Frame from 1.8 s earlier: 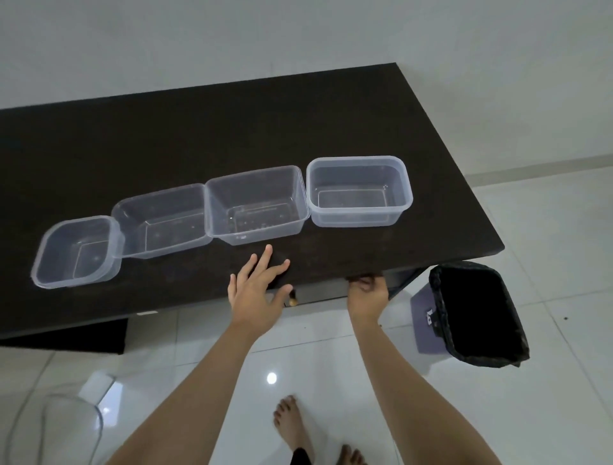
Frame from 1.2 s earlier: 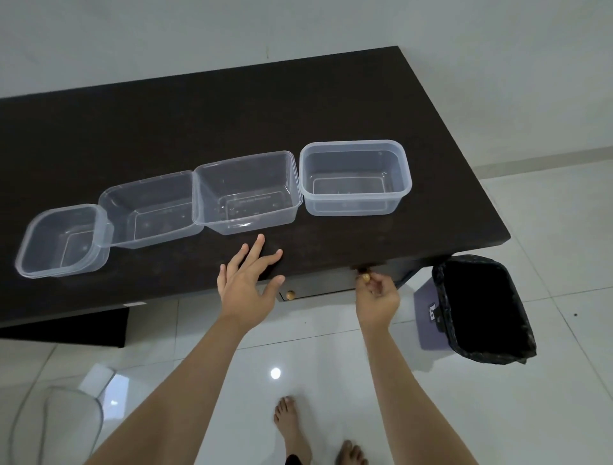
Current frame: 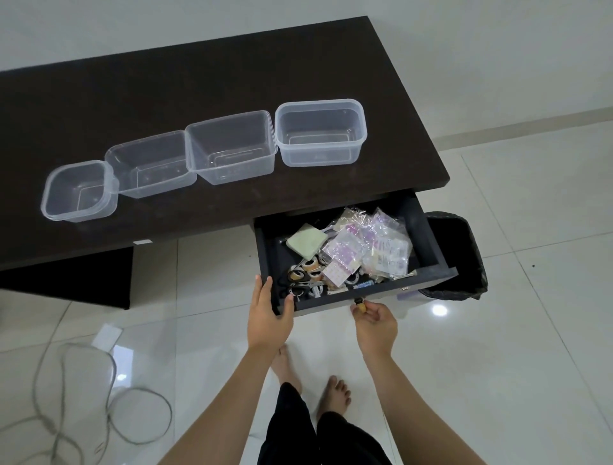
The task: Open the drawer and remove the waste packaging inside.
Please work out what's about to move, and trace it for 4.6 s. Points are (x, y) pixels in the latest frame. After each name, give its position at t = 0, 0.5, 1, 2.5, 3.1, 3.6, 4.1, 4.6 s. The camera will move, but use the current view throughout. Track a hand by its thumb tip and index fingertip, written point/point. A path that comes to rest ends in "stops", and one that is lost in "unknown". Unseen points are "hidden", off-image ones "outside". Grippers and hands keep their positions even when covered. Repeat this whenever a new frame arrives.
bunch of clear plastic packaging: (369, 244) (369, 244) (366, 240) (357, 263) (358, 266) (366, 245) (387, 207) (379, 204)
left hand: (290, 294)/(270, 276) (292, 298)/(271, 281) (329, 254)/(298, 235) (347, 267)/(334, 260) (351, 266)/(345, 250) (350, 232)/(346, 227) (377, 202)/(380, 189) (380, 210)/(378, 190)
right hand: (356, 305)/(361, 303) (354, 312)/(362, 309) (365, 249)/(394, 231) (364, 258)/(378, 219) (369, 260)/(374, 247) (371, 226)/(380, 217) (400, 194)/(410, 185) (395, 202)/(404, 192)

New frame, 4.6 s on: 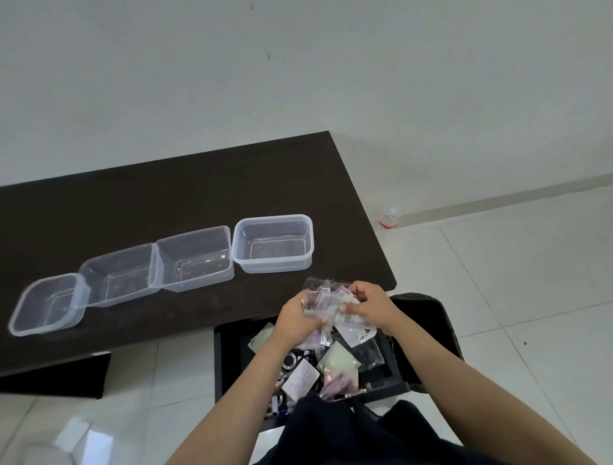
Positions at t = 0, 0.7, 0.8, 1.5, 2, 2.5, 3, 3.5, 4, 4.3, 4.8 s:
bunch of clear plastic packaging: (332, 307) (378, 299) (393, 299) (433, 316) (417, 345) (402, 353) (410, 355) stops
white and purple wrapper: hidden hidden hidden (357, 392) (357, 392) (357, 392) (357, 392) hidden hidden hidden (331, 397)
left hand: (326, 321)/(324, 301) (373, 293)/(371, 278) (394, 291)/(390, 276) (458, 296)/(459, 291) (434, 325)/(424, 318) (429, 341)/(406, 327) (440, 330)/(422, 319) (373, 333)/(370, 324) (305, 397)/(302, 392) (304, 397)/(295, 417) (326, 409)/(324, 400)
right hand: (341, 312)/(348, 303) (389, 288)/(395, 280) (410, 285)/(417, 277) (472, 300)/(475, 294) (447, 325)/(455, 324) (442, 339)/(449, 334) (464, 354)/(462, 349) (401, 321)/(399, 318) (321, 388)/(325, 384) (311, 396)/(327, 402) (333, 384)/(342, 381)

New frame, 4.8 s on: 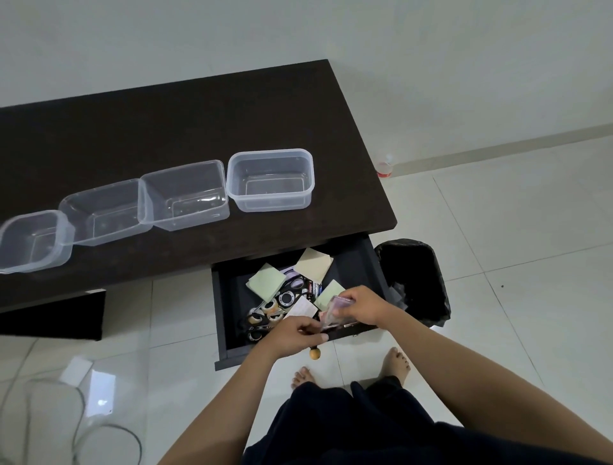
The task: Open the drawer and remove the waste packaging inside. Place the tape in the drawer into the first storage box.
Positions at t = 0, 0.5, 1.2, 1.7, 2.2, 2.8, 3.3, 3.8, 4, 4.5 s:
small clear and purple wrapper: (336, 308) (386, 259) (464, 262) hidden hidden hidden hidden hidden hidden hidden
white and purple wrapper: (330, 327) (355, 289) (440, 260) hidden hidden hidden hidden hidden hidden hidden
white note pad: (303, 309) (303, 309) (303, 309) (303, 309) (303, 309) (297, 315) (305, 311) (325, 281) (330, 281) (330, 281)
left hand: (326, 337)/(324, 330) (341, 281)/(342, 288) (432, 255)/(432, 262) (433, 253)/(422, 253) (365, 252)/(366, 249) (262, 323)/(258, 313) (267, 329)/(266, 312) (263, 317)/(261, 300) (262, 315)/(265, 299) (275, 309)/(270, 304)
right hand: (333, 315)/(340, 313) (387, 259)/(391, 263) (466, 262)/(468, 269) (466, 259)/(480, 256) (391, 244)/(392, 250) (298, 304)/(296, 291) (316, 313)/(305, 299) (330, 295)/(329, 284) (305, 313)/(298, 303) (298, 316)/(290, 298)

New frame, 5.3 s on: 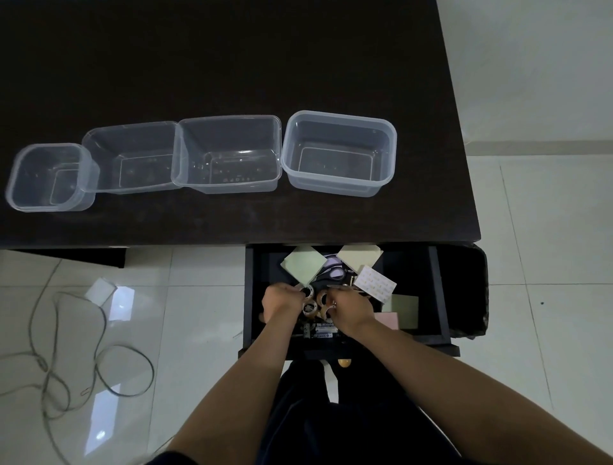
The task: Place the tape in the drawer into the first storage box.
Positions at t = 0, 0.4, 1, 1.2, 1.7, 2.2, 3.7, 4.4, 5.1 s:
white note pad: (375, 284) (375, 284) (375, 284) (375, 284) (375, 284) (375, 284) (375, 284) (375, 284) (375, 265)
pair of orange tape rolls: (306, 299) (307, 296) (259, 276) (207, 252) (1, 193) (16, 173) (46, 168) stops
pair of orange tape rolls: (326, 303) (327, 300) (287, 268) (240, 245) (68, 188) (43, 176) (67, 193) stops
left hand: (303, 296)/(303, 295) (303, 286)/(303, 288) (259, 271)/(259, 268) (204, 249)/(203, 247) outside (18, 181)/(6, 154) (314, 311)/(317, 301) (297, 319)/(301, 310) (303, 332)/(302, 311)
right hand: (336, 306)/(330, 299) (334, 302)/(329, 296) (295, 271)/(284, 266) (245, 248)/(239, 245) (58, 189)/(63, 183) (43, 176)/(32, 151) (358, 313)/(350, 302) (351, 315)/(342, 306) (358, 311)/(367, 290)

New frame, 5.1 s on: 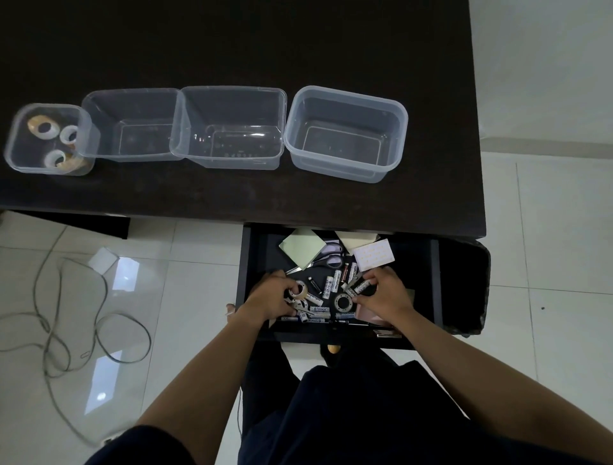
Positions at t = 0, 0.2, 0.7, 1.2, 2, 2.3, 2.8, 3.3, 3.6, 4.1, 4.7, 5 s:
pair of orange tape rolls: (298, 290) (298, 289) (297, 291) (301, 283) (304, 287) (306, 278) (288, 263) (280, 265) (281, 268) (287, 265) (286, 240) (168, 205)
pair of orange tape rolls: (343, 303) (343, 303) (343, 303) (336, 304) (333, 298) (325, 300) (292, 309) (295, 307) (298, 307) (303, 294) (314, 251) (216, 217)
left hand: (296, 315)/(297, 294) (296, 309)/(297, 294) (294, 304)/(295, 296) (297, 290)/(295, 284) (298, 287)/(305, 287) (298, 276)/(308, 274) (281, 265)/(288, 259) (272, 269)/(280, 260) (275, 272)/(282, 265) (283, 270)/(289, 261) (276, 245)/(283, 235) (155, 210)/(154, 198)
right hand: (352, 300)/(363, 279) (352, 295)/(367, 274) (353, 296)/(368, 275) (338, 298)/(336, 287) (337, 293)/(339, 291) (330, 294)/(330, 294) (297, 307)/(289, 296) (302, 304)/(293, 297) (305, 301)/(298, 296) (312, 294)/(299, 293) (324, 260)/(312, 250) (218, 228)/(205, 216)

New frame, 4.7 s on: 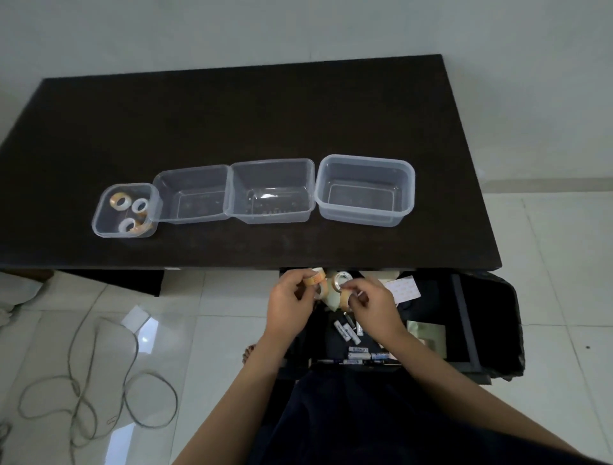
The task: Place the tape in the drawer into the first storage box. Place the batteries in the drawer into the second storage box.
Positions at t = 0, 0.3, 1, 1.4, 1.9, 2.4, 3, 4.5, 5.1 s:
pair of orange tape rolls: (318, 281) (219, 256) (119, 211) stops
pair of orange tape rolls: (344, 290) (260, 264) (131, 209) (135, 213) stops
bunch of batteries: (353, 340) (353, 340) (353, 340) (353, 340) (353, 340) (353, 340) (372, 326) (357, 344) (352, 348)
left hand: (311, 285)/(317, 276) (211, 260)/(212, 249) (104, 219)/(107, 203) (100, 226)/(98, 212) (212, 275)/(217, 266) (335, 331)/(336, 316) (360, 341)/(357, 307) (346, 361)/(346, 351) (346, 365)/(342, 354)
right hand: (354, 296)/(342, 288) (261, 272)/(251, 262) (119, 207)/(116, 201) (132, 212)/(123, 201) (243, 276)/(239, 270) (377, 335)/(374, 322) (378, 330)/(381, 304) (357, 362)/(357, 337) (353, 362)/(357, 350)

